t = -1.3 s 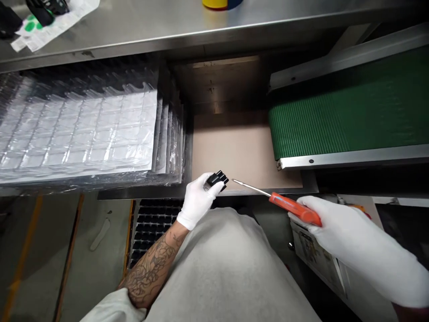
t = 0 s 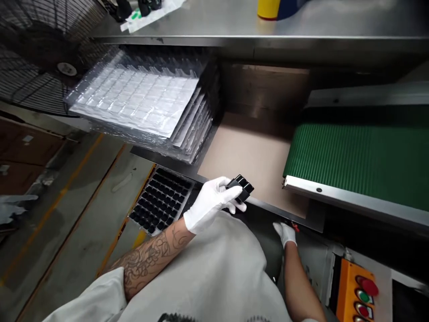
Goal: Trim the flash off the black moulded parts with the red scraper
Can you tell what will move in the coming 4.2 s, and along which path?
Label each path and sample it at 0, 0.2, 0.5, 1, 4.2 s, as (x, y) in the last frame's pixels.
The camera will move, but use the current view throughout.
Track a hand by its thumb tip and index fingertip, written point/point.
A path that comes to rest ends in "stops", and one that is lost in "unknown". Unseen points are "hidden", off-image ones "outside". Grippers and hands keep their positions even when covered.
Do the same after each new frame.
black moulded part: (240, 188) (221, 178) (178, 152) (110, 113) hidden
left hand: (244, 187)/(237, 192) (220, 177)/(225, 180) (154, 150)/(183, 143) (62, 106)/(97, 100) outside
right hand: (273, 212)/(270, 217) (257, 211)/(254, 216) (192, 164)/(191, 149) (129, 132)/(144, 115) outside

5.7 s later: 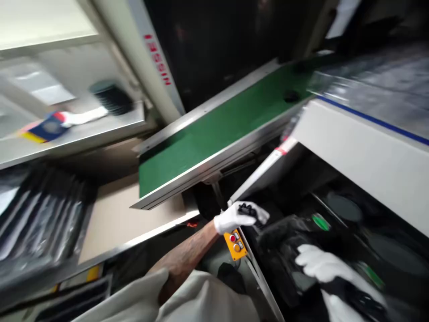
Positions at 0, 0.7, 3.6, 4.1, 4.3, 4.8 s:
black moulded part: (248, 212) (102, 235) hidden hidden hidden hidden
black moulded part: (355, 300) (127, 228) hidden hidden hidden hidden
black moulded part: hidden hidden (282, 92) (269, 86) (250, 119) (322, 199)
black moulded part: (291, 96) hidden hidden (229, 221) (245, 249) (382, 306)
left hand: (258, 223)/(264, 220) (108, 231)/(110, 229) (279, 89)/(280, 86) (270, 89)/(270, 89) (249, 123)/(257, 119) (327, 208)/(326, 197)
right hand: (303, 281)/(291, 263) (121, 234)/(123, 229) unknown

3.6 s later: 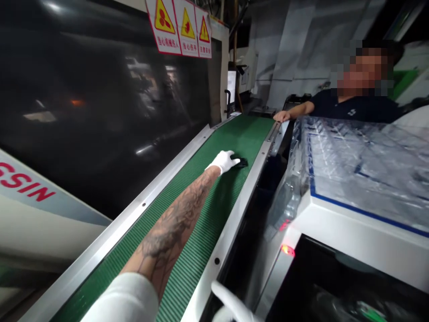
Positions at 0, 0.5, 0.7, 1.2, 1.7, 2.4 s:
black moulded part: (241, 163) (242, 176) (294, 292) outside (391, 296) (384, 300)
black moulded part: hidden outside outside outside (425, 315) (423, 294)
left hand: (238, 162)/(235, 157) (246, 180)/(243, 176) (309, 319)/(297, 276) outside (415, 316)/(382, 286) (399, 314)/(382, 290)

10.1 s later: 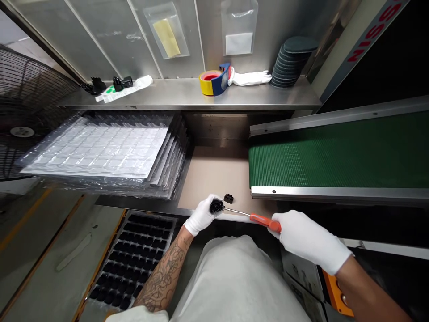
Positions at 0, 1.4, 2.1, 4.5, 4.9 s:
red-handled scraper: (258, 219) (253, 229) (258, 232) (267, 230) (267, 230)
black moulded part: (216, 207) (217, 199) (220, 204) (200, 225) (178, 227)
left hand: (223, 210)/(221, 201) (216, 197)/(221, 195) (223, 204)/(224, 201) (196, 238)/(204, 224) (175, 241)/(182, 221)
right hand: (278, 226)/(282, 235) (268, 240)/(268, 246) (268, 239)/(271, 248) unknown

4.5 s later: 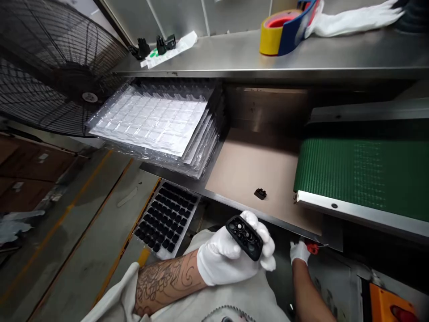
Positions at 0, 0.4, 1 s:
black moulded part: (244, 237) (215, 229) (261, 218)
left hand: (241, 260)/(246, 233) (212, 252)/(219, 220) (265, 232)/(266, 222)

